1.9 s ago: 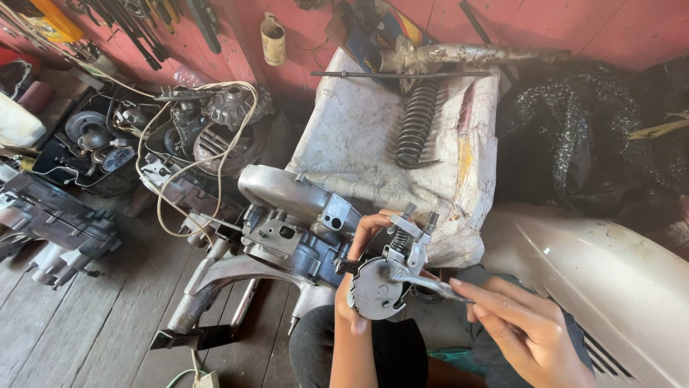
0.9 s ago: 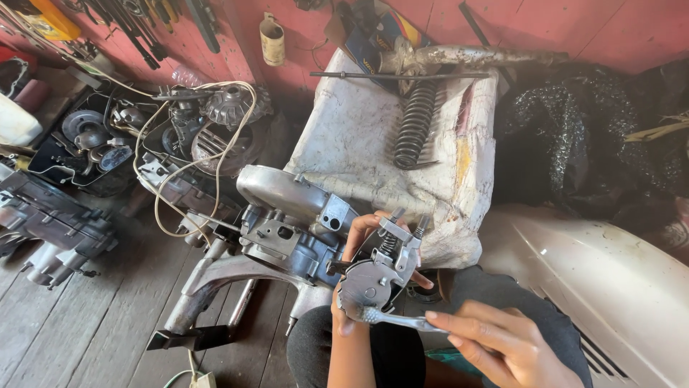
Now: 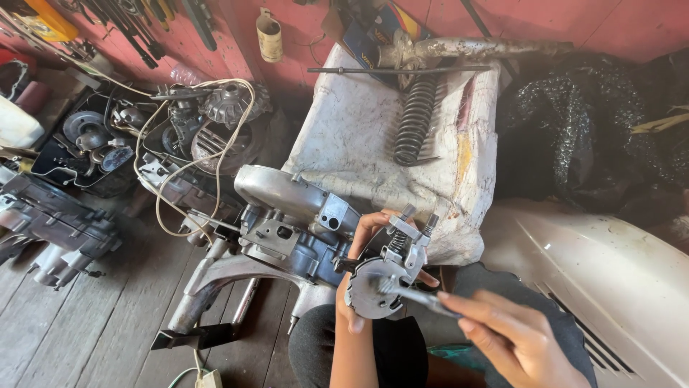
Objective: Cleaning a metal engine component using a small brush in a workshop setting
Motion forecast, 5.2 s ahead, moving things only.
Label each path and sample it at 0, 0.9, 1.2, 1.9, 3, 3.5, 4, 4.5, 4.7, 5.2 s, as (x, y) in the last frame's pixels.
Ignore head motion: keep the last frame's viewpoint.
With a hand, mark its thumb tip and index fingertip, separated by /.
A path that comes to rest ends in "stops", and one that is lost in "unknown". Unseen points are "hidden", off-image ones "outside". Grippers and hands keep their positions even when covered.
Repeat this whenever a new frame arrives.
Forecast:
small toothbrush: (428, 301) (436, 285) (435, 290) (415, 304) (430, 285) (413, 306) (416, 304) (431, 289) (426, 293) (417, 303)
right hand: (464, 327)/(444, 298) (473, 315)/(454, 286) (469, 317)/(448, 287) (454, 328)/(430, 302) (463, 311)/(445, 280) (454, 330)/(429, 300) (457, 329)/(430, 298) (466, 315)/(447, 282) (462, 320)/(442, 284) (458, 327)/(433, 296)

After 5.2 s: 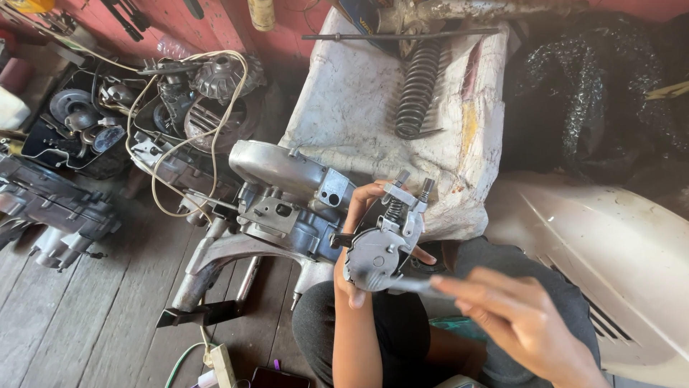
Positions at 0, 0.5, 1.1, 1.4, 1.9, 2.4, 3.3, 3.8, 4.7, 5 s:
small toothbrush: (420, 286) (414, 300) (430, 276) (436, 269) (431, 273) (426, 280) (435, 266) (432, 272) (426, 282) (415, 301)
right hand: (461, 310)/(436, 279) (458, 320)/(429, 291) (469, 302)/(447, 269) (476, 297)/(454, 263) (472, 299)/(450, 266) (470, 300)/(443, 272) (474, 290)/(453, 259) (474, 299)/(449, 268) (471, 304)/(441, 273) (462, 315)/(432, 292)

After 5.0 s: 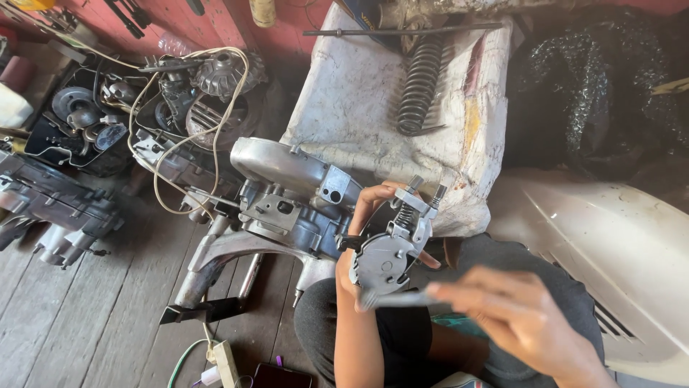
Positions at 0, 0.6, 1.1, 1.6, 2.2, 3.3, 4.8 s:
metal gear selector with toothed disc: (392, 245) (385, 243) (382, 242) (382, 244) (378, 247) (379, 259) (380, 258)
small toothbrush: (415, 299) (412, 300) (422, 282) (437, 266) (410, 292) (414, 300) (417, 309)
left hand: (360, 308)/(391, 187) (357, 308)/(373, 185) (360, 306)/(371, 187) (367, 312)/(364, 190) (362, 303)/(357, 193) (357, 326)/(363, 207) (362, 318)/(377, 196)
right hand: (463, 312)/(432, 289) (458, 318)/(426, 291) (465, 302)/(434, 273) (476, 284)/(454, 254) (450, 306)/(422, 279) (458, 311)/(430, 285) (458, 317)/(429, 291)

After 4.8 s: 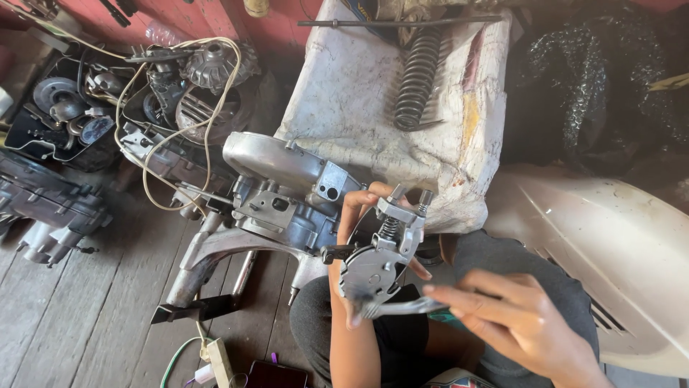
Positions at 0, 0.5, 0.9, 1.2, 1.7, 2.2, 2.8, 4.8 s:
metal gear selector with toothed disc: (378, 257) (385, 262) (381, 261) (381, 257) (381, 262) (388, 264) (448, 325) (562, 339)
small toothbrush: (415, 307) (415, 313) (427, 293) (430, 292) (429, 289) (430, 287) (542, 237) (612, 252)
left hand: (360, 319)/(375, 192) (365, 327)/(388, 203) (362, 331)/(382, 206) (359, 327)/(380, 203) (361, 328)/(380, 205) (370, 330)/(383, 211) outside/(409, 257) unknown
right hand: (457, 314)/(427, 289) (459, 318)/(428, 296) (469, 305)/(445, 279) (469, 300)/(450, 276) (464, 296)/(447, 273) (464, 299)/(446, 273) (532, 304)/(509, 273) (664, 348)/(513, 297)

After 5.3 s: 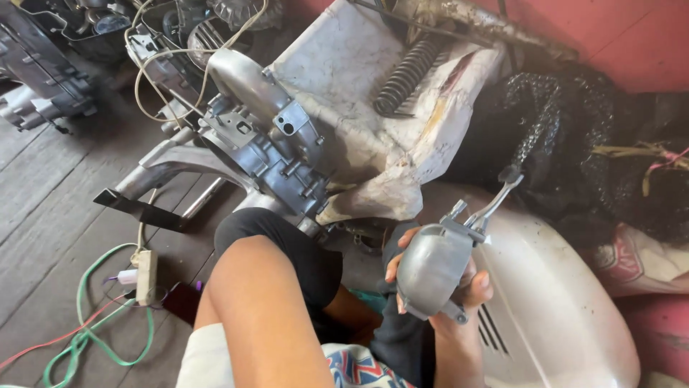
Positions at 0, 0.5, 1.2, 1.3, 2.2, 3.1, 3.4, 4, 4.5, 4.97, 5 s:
metal gear selector with toothed disc: (436, 267) (459, 247) (456, 216) (457, 216) (361, 110) (342, 78) (349, 80) (360, 64) (355, 75) stops
small toothbrush: (494, 203) (525, 188) (515, 157) (513, 163) (521, 140) (393, 168) (414, 175) (423, 164) (388, 177) (378, 184) (371, 192)
right hand: (495, 279)/(425, 239) (522, 261)/(452, 220) (471, 219)/(470, 175) (464, 221)/(472, 176) (503, 172)/(479, 148) (403, 199)/(396, 167) (415, 202)/(412, 171) (420, 202)/(420, 165) (399, 202)/(393, 169) (392, 210)/(391, 169) (393, 206)/(391, 169)

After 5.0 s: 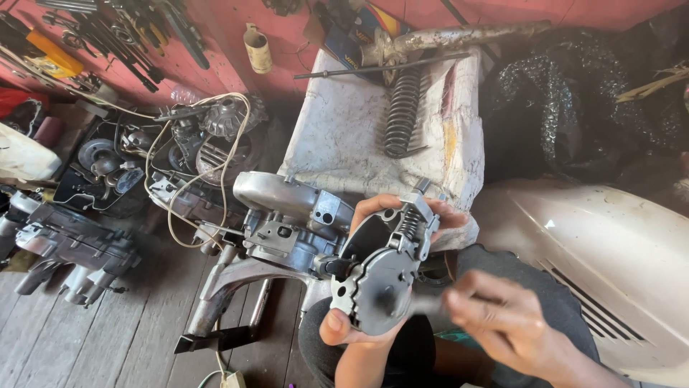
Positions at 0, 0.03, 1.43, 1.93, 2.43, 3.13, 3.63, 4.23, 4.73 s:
metal gear selector with toothed disc: (385, 268) (385, 268) (398, 241) (405, 241) (392, 239) (392, 237) (390, 238) (396, 242) (383, 236)
small toothbrush: (431, 306) (428, 317) (445, 258) (445, 268) (439, 266) (433, 272) (432, 281) (441, 266) (444, 236)
left hand: (343, 314)/(399, 204) (339, 312)/(400, 204) (360, 275)/(416, 184) (368, 275)/(422, 184) (363, 281)/(403, 182) (357, 276)/(404, 182) (364, 285)/(399, 182) (380, 286)/(407, 184) (357, 280)/(389, 181)
right hand: (453, 317)/(441, 297) (453, 314)/(440, 295) (468, 289)/(453, 262) (467, 292)/(450, 267) (464, 288)/(450, 258) (460, 289)/(446, 263) (464, 293)/(449, 266) (461, 286)/(450, 257) (466, 277)/(451, 243)

